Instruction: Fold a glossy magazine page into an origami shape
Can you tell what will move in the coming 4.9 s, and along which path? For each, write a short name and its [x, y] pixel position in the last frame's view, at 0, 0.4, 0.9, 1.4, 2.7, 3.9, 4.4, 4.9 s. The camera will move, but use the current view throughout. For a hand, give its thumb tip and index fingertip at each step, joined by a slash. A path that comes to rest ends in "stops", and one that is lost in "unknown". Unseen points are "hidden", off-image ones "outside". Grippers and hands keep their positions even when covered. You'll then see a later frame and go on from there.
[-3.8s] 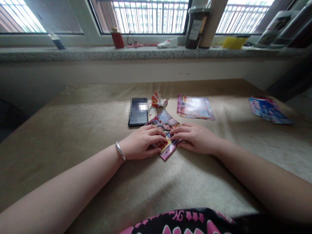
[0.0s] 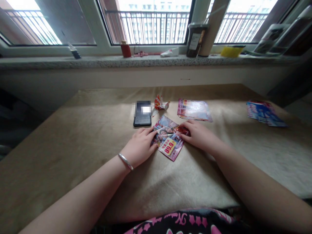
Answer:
left hand: [157, 144]/[158, 132] [150, 141]/[153, 131] [153, 144]/[153, 132] [154, 142]/[155, 134] [156, 142]/[157, 131] [157, 146]/[162, 144] [159, 152]/[168, 148] [159, 148]/[163, 149]
right hand: [179, 134]/[179, 130] [183, 133]/[179, 130] [185, 136]/[177, 130] [183, 129]/[180, 118] [183, 151]/[180, 138] [181, 140]/[178, 142] [180, 141]/[176, 143] [179, 142]/[178, 144]

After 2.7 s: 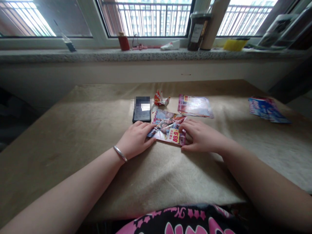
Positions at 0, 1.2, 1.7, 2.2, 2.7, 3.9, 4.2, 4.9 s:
colorful glossy magazine page: [169, 127] [169, 126] [168, 126] [169, 127] [173, 126] [177, 126] stops
left hand: [156, 138]/[157, 127] [157, 142]/[162, 141] [159, 149]/[168, 145] [159, 145]/[163, 146] [161, 147]/[164, 141] [160, 142]/[167, 138] [160, 144]/[169, 139] [159, 145]/[168, 139]
right hand: [183, 147]/[181, 134] [181, 136]/[179, 138] [181, 138]/[177, 139] [180, 138]/[178, 141] [176, 142]/[174, 143] [180, 137]/[178, 139] [179, 136]/[179, 138] [178, 135]/[180, 135]

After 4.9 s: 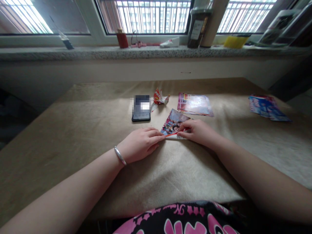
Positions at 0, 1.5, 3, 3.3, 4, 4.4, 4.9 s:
left hand: [159, 143]/[168, 138] [161, 144]/[166, 139] [159, 144]/[162, 142] [162, 145]/[168, 140] [162, 143]/[166, 140] [162, 142]/[163, 141] [155, 143]/[156, 144]
right hand: [178, 133]/[179, 134] [178, 134]/[180, 134] [169, 135]/[173, 137] [169, 135]/[173, 135] stops

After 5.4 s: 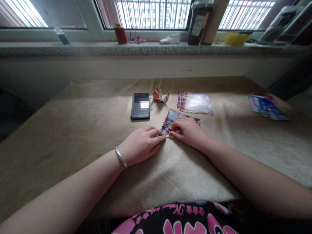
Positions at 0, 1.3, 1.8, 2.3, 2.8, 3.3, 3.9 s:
colorful glossy magazine page: [176, 122] [176, 121] [172, 122] stops
left hand: [160, 144]/[168, 139] [164, 144]/[165, 140] [162, 141]/[161, 141] [161, 141]/[165, 139] [161, 141]/[161, 140] [158, 141]/[159, 142] [156, 140]/[156, 142]
right hand: [169, 133]/[173, 132] [172, 137]/[170, 139] [175, 135]/[174, 138] [174, 133]/[172, 137] [181, 132]/[179, 135] [187, 130]/[183, 134] [192, 130]/[189, 134]

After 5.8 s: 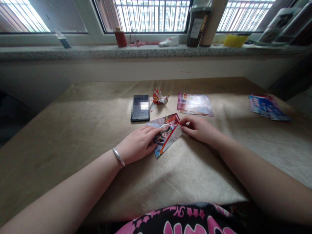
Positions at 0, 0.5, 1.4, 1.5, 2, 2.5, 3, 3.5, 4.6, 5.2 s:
left hand: [157, 143]/[164, 133] [156, 152]/[166, 138] [162, 146]/[166, 132] [158, 135]/[160, 122] [145, 109]/[142, 98] [165, 144]/[169, 134] [168, 152]/[171, 133] [167, 147]/[170, 132] [165, 146]/[173, 134] [165, 149]/[173, 134]
right hand: [182, 128]/[179, 126] [183, 137]/[188, 138] [178, 141]/[172, 136] [178, 141]/[172, 135] [178, 141]/[172, 135] [180, 148]/[176, 138] [183, 142]/[179, 141] [181, 138]/[179, 138] [181, 128]/[180, 129] [184, 129]/[182, 130]

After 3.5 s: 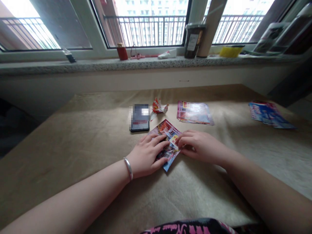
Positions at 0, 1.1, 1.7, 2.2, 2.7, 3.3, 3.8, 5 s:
left hand: [168, 160]/[171, 143] [165, 159]/[174, 146] [166, 162]/[174, 146] [166, 161]/[173, 144] [165, 160]/[172, 143] [165, 159]/[170, 143] [167, 165]/[169, 138] [169, 160]/[169, 129]
right hand: [182, 150]/[180, 150] [181, 139]/[181, 140] [185, 141]/[182, 142] [181, 138]/[180, 140] [182, 135]/[177, 131] [181, 142]/[174, 136] [182, 142]/[178, 136] [179, 148]/[174, 134]

